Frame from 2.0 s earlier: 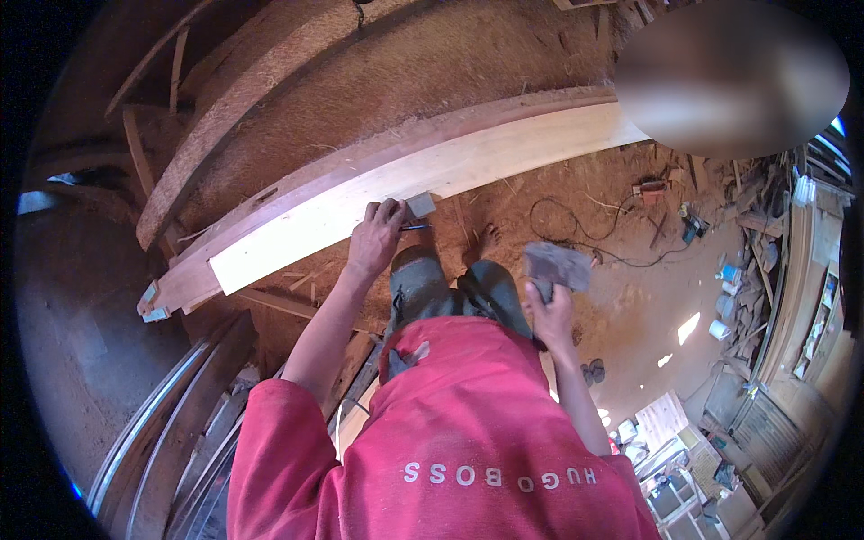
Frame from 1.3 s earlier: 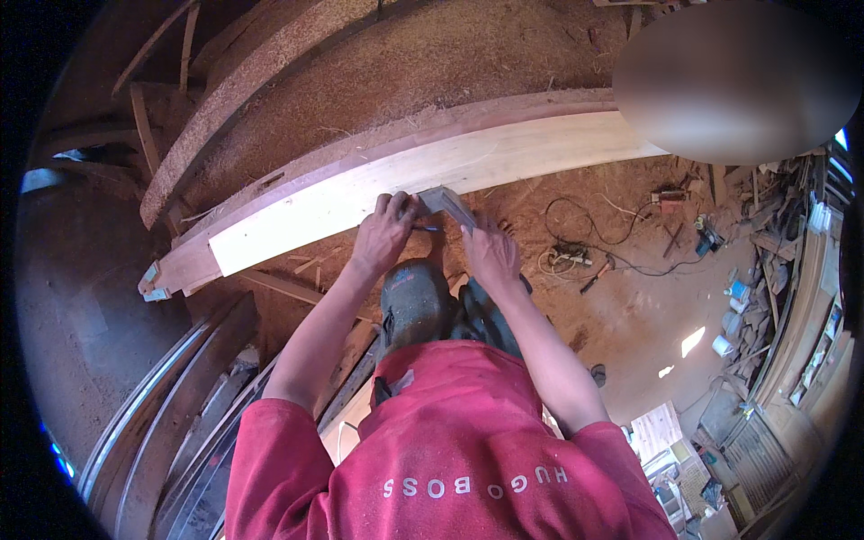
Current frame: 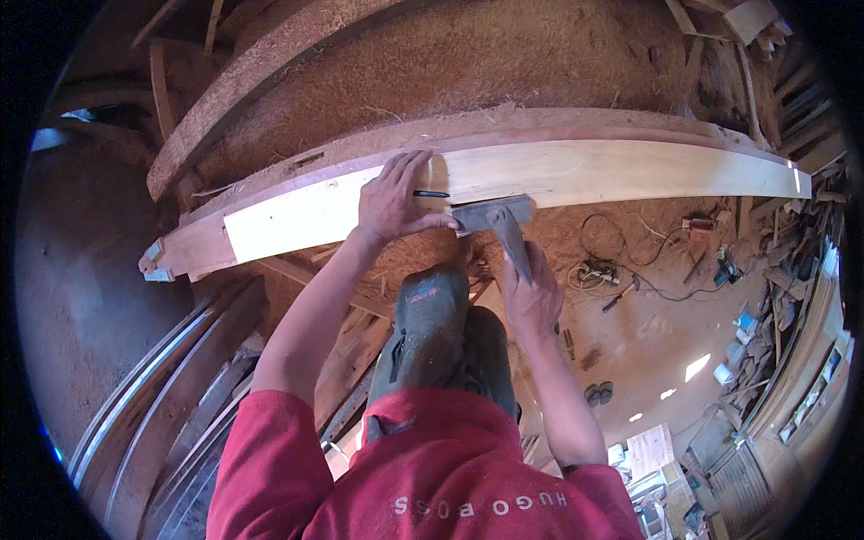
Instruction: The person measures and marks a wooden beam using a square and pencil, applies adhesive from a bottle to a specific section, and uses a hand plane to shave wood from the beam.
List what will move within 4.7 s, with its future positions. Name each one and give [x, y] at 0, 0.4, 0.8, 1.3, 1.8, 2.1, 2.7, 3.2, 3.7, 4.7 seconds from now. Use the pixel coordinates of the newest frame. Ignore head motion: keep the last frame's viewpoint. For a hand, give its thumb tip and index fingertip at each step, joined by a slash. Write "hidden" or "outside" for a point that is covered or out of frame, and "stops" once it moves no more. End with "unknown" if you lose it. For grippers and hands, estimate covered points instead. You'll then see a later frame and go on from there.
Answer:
small hatchet with dark handle: [512, 239] [493, 239] [498, 245] [455, 265] [481, 283] [490, 277] [476, 339] [482, 341] [478, 248] [486, 216]
black pen: [428, 193] [429, 193] [437, 194] [446, 176] [444, 174] [445, 168] [402, 156] [396, 141] [425, 170] [428, 180]
long pale wooden plank: [483, 174] [480, 172] [497, 170] [506, 171] [509, 172] [515, 170] [487, 168] [480, 151] [499, 161] [482, 158]
grey rectangular block: [489, 213] [490, 212] [495, 215] [489, 209] [488, 210] [490, 208] [472, 166] [463, 151] [483, 192] [485, 197]
left hand: [452, 227]/[427, 150] [452, 225]/[430, 151] [460, 229]/[437, 153] [453, 225]/[452, 145] [455, 216]/[450, 144] [451, 216]/[450, 145] [400, 213]/[421, 162] [387, 192]/[408, 143] [439, 210]/[430, 134] [444, 219]/[427, 136]
right hand: [509, 259]/[523, 243] [492, 259]/[506, 245] [482, 264]/[501, 257] [457, 262]/[445, 267] [473, 257]/[458, 261] [478, 262]/[468, 266] [470, 327]/[461, 327] [471, 331]/[466, 326] [459, 266]/[473, 264] [477, 239]/[497, 230]

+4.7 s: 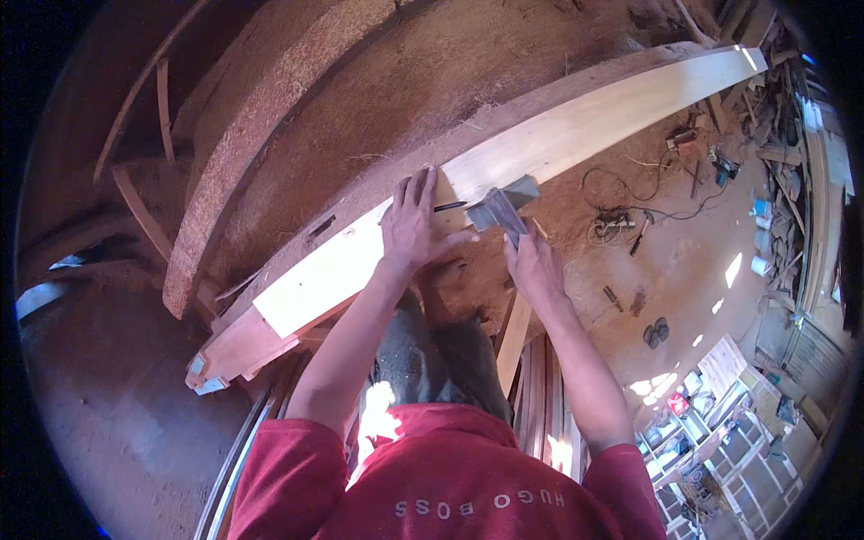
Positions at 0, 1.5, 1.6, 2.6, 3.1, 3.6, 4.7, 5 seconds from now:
small hatchet with dark handle: [508, 217] [530, 195] [531, 194] [568, 329] [511, 262] [495, 216] [545, 212] [548, 215]
black pen: [447, 207] [436, 212] [435, 212] [403, 188] [420, 199] [432, 209] [439, 236] [451, 234]
long pale wooden plank: [489, 169] [491, 170] [491, 170] [473, 162] [476, 155] [475, 164] [524, 154] [513, 163]
grey rectangular block: [502, 201] [484, 205] [484, 205] [457, 152] [477, 182] [493, 193] [479, 188] [491, 180]
left hand: [475, 236]/[429, 168] [447, 235]/[430, 169] [447, 236]/[430, 170] [418, 226]/[420, 183] [435, 225]/[416, 163] [451, 229]/[421, 171] [440, 258]/[436, 194] [444, 256]/[453, 188]
right hand: [509, 242]/[523, 226] [528, 225]/[539, 223] [528, 224]/[539, 223] [548, 331]/[552, 327] [501, 281]/[514, 271] [493, 236]/[507, 228] [521, 227]/[540, 212] [530, 229]/[544, 216]

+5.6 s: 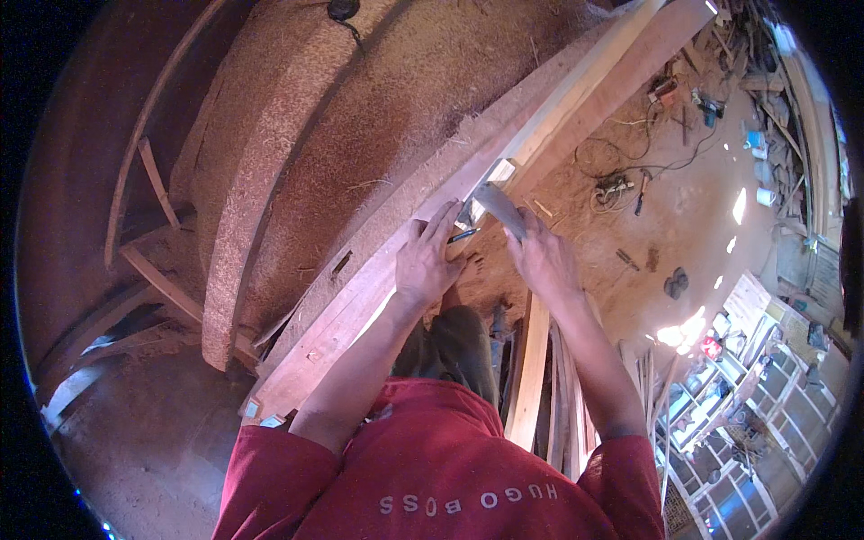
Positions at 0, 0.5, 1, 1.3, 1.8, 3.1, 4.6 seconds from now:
small hatchet with dark handle: [501, 211] [500, 206] [530, 204] [614, 173] [619, 148] [547, 129] [557, 113]
black pen: [460, 236] [465, 233] [461, 233] [458, 230] [463, 250] [389, 278] [325, 285]
long pale wooden plank: [508, 162] [512, 153] [506, 163] [488, 156] [473, 178] [464, 206] [417, 246]
grey rectangular block: [491, 182] [494, 178] [483, 192] [484, 184] [486, 206] [455, 250] [455, 250]
left hand: [458, 260]/[456, 204] [460, 260]/[454, 203] [460, 257]/[451, 200] [456, 251]/[455, 195] [450, 258]/[466, 222] [402, 302]/[363, 259] [336, 282]/[322, 292]
right hand: [509, 232]/[519, 212] [508, 225]/[521, 203] [525, 225]/[538, 213] [578, 189]/[589, 190] [600, 167]/[605, 164] [578, 150]/[570, 131] [404, 189]/[402, 181]

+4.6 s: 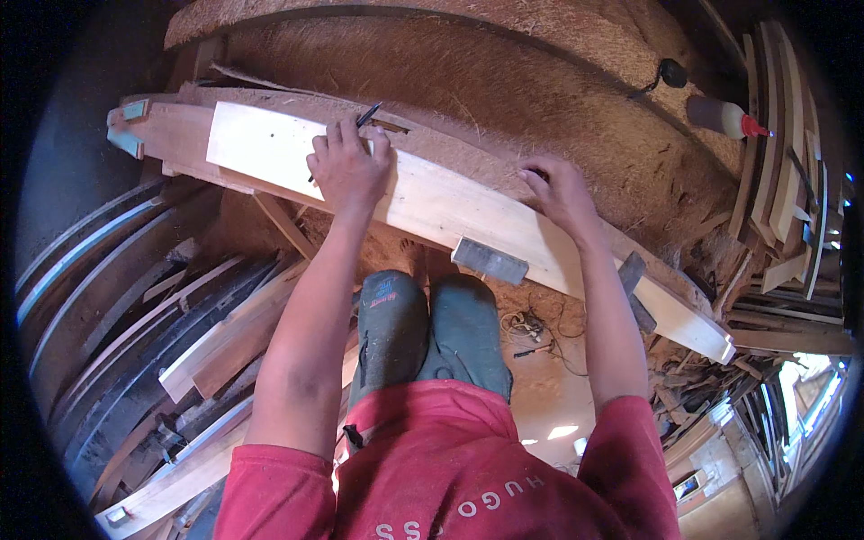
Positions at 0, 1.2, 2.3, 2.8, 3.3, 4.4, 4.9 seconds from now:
black pen: [363, 119] [373, 106] [361, 104] [354, 104] [348, 102] [341, 101] [342, 110]
long pale wooden plank: [466, 213] [462, 181] [475, 193] [482, 202] [483, 204] [508, 222] [498, 216]
left hand: [375, 132]/[351, 118] [390, 119]/[359, 106] [380, 119]/[346, 103] [375, 120]/[342, 104] [367, 119]/[333, 106] [359, 111]/[333, 101] [354, 121]/[332, 109]
right hand: [524, 177]/[526, 169] [461, 233]/[433, 138] [480, 231]/[517, 157] [508, 245]/[545, 177] [526, 251]/[562, 191] [511, 271]/[537, 243] [533, 303]/[538, 284]

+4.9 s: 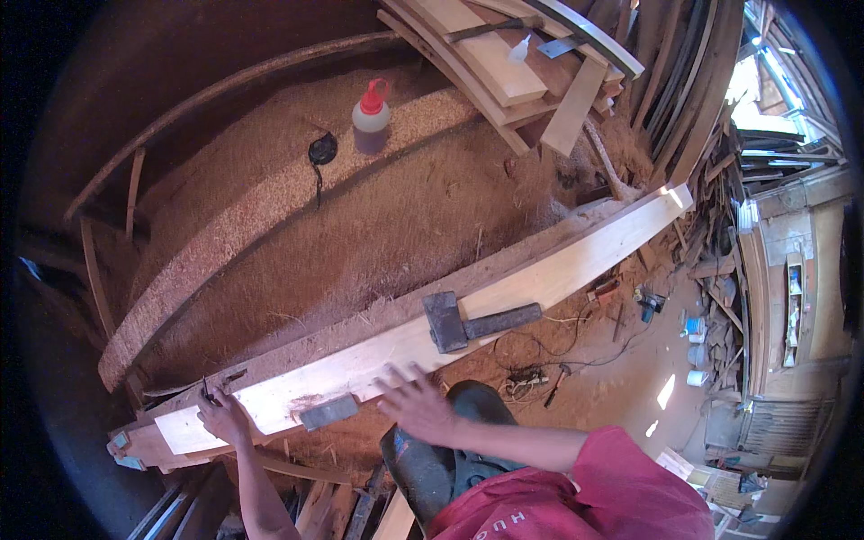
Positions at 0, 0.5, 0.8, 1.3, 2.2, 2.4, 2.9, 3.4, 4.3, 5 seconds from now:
black pen: [205, 389] [204, 412] [204, 379] stops
small white glue bottle: [520, 50] [497, 44] [440, 123] [320, 343] [293, 367] [276, 412] [261, 369] [263, 388] [279, 406] [278, 408]
right hand: [393, 409]/[384, 394] [494, 66]/[512, 53] [530, 44]/[543, 43] [327, 352]/[324, 340] [310, 381]/[300, 355] [295, 412]/[275, 398] [280, 364]/[254, 357] [265, 380]/[273, 381] [290, 398]/[288, 394] [292, 401]/[286, 395]

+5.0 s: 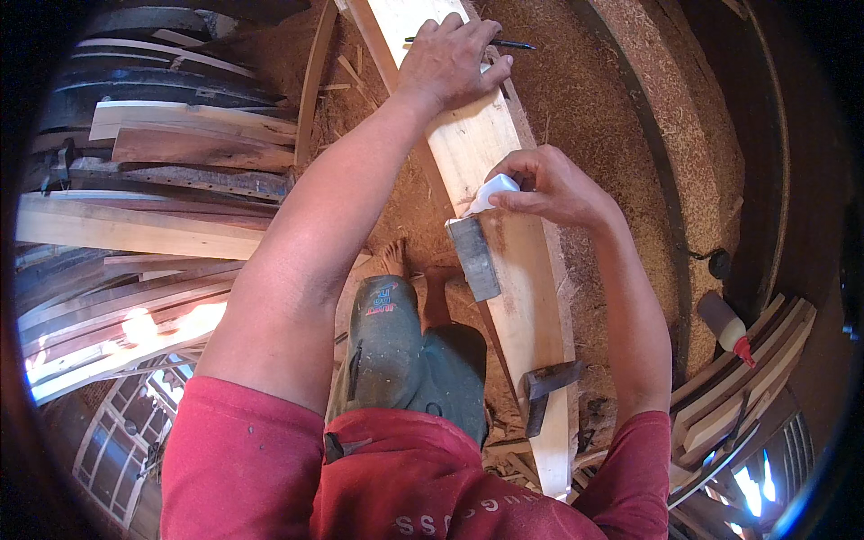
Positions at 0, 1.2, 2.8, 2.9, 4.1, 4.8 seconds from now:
black pen: [505, 43] [504, 44] [500, 38] [500, 39] [489, 35] [487, 32]
small white glue bottle: [494, 193] [509, 191] [515, 258] [515, 259] [517, 296] [521, 309]
left hand: [506, 60]/[491, 24] [507, 59]/[491, 25] [501, 57]/[489, 28] [500, 57]/[488, 28] [499, 53]/[488, 26] [492, 47]/[481, 19]
right hand: [494, 204]/[497, 188] [511, 199]/[510, 187] [514, 266]/[524, 256] [514, 268]/[524, 257] [517, 302]/[524, 295] [516, 315]/[523, 310]

